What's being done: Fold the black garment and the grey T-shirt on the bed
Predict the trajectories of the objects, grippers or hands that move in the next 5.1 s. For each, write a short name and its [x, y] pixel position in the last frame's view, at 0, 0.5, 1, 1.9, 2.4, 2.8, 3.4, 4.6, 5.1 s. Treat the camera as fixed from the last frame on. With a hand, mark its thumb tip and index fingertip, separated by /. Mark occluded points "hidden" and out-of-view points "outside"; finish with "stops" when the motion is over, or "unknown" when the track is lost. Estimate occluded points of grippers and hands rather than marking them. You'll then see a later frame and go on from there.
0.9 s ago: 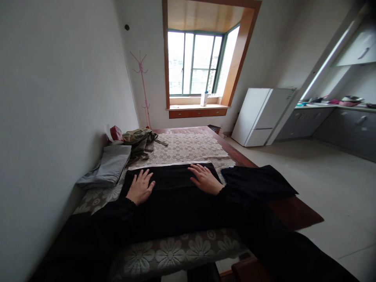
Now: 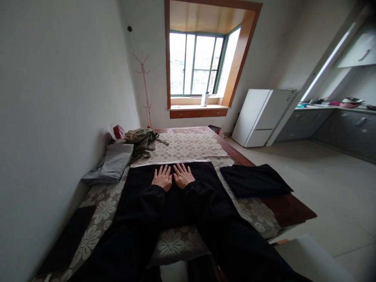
black garment with white trim: [172, 194] [172, 194] [172, 194] [172, 194] [172, 194] [172, 194] [173, 194] [176, 217] [175, 210]
left hand: [171, 175]/[170, 167] [167, 175]/[167, 167] [140, 177]/[140, 169] [147, 212]/[146, 196] [171, 247]/[177, 223] [142, 250]/[150, 225] [110, 241]/[114, 234] [87, 223]/[86, 215] [122, 191]/[125, 190]
right hand: [174, 174]/[175, 165] [176, 174]/[176, 166] [201, 169]/[202, 162] [208, 202]/[205, 188] [181, 244]/[173, 220] [209, 238]/[207, 214] [242, 223]/[235, 218] [256, 196]/[255, 195] [225, 183]/[220, 182]

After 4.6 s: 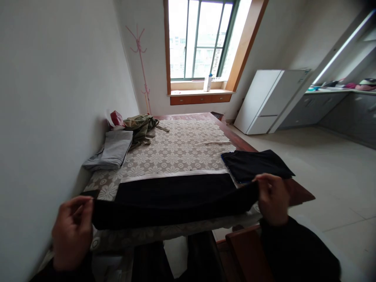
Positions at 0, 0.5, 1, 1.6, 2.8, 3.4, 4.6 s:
black garment with white trim: [176, 201] [175, 194] stops
left hand: [89, 206]/[86, 199] [123, 176]/[125, 176] [131, 180]/[132, 174] [171, 195]/[173, 180] [173, 191]/[174, 176] [171, 191]/[172, 178] [136, 195]/[137, 181]
right hand: [258, 181]/[257, 179] [226, 169]/[221, 168] [217, 174]/[214, 167] [179, 194]/[177, 179] [178, 190]/[177, 176] [179, 190]/[178, 177] [217, 187]/[217, 172]

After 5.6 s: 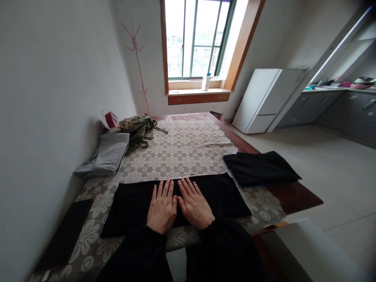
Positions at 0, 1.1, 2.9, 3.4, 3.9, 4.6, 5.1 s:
black garment with white trim: [176, 202] [176, 202] [165, 215] [157, 217] [151, 216] [148, 222] [169, 218]
left hand: [173, 198]/[175, 181] [139, 199]/[142, 184] unknown
right hand: [180, 198]/[178, 182] [212, 189]/[209, 176] [94, 259]/[98, 258] [183, 214]/[176, 203] [184, 203]/[175, 196] [173, 196]/[165, 186] unknown

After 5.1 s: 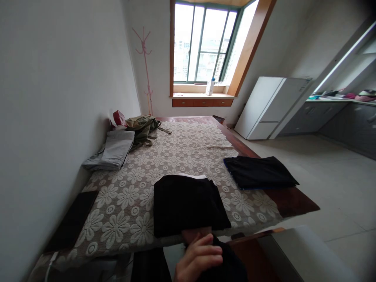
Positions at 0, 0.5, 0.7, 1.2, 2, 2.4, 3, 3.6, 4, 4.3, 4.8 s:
black garment with white trim: [171, 208] [190, 206] stops

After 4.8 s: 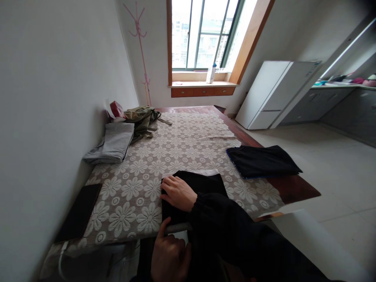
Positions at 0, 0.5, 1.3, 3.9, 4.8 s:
black garment with white trim: [195, 195] [195, 195] [195, 195] [285, 154] [271, 145]
left hand: [185, 244]/[184, 262] [188, 228]/[185, 248] [183, 201]/[187, 184] [192, 195]/[188, 182] [193, 199]/[194, 194]
right hand: [159, 198]/[162, 192] [188, 204]/[185, 185] [210, 199]/[206, 181] [278, 152]/[255, 138] [292, 140]/[275, 129]

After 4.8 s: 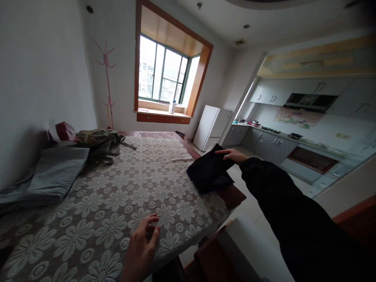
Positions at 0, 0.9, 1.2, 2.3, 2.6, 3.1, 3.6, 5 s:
black garment with white trim: [209, 166] [210, 165] [213, 169] [221, 168] stops
grey T-shirt: [52, 175] [52, 175] [52, 175] [52, 175] [52, 175] [52, 175] [60, 167] [142, 268]
left hand: [158, 227]/[159, 221] [159, 227]/[159, 221] [159, 227]/[160, 221] [161, 227]/[161, 221] [160, 228]/[162, 222] [99, 195]/[98, 180] [63, 189]/[65, 180] unknown
right hand: [224, 160]/[215, 153] [223, 160]/[214, 153] [225, 166]/[219, 160] [210, 163]/[206, 158] [192, 173]/[189, 167] [192, 173]/[190, 166] [191, 172]/[190, 166] [184, 253]/[172, 242]

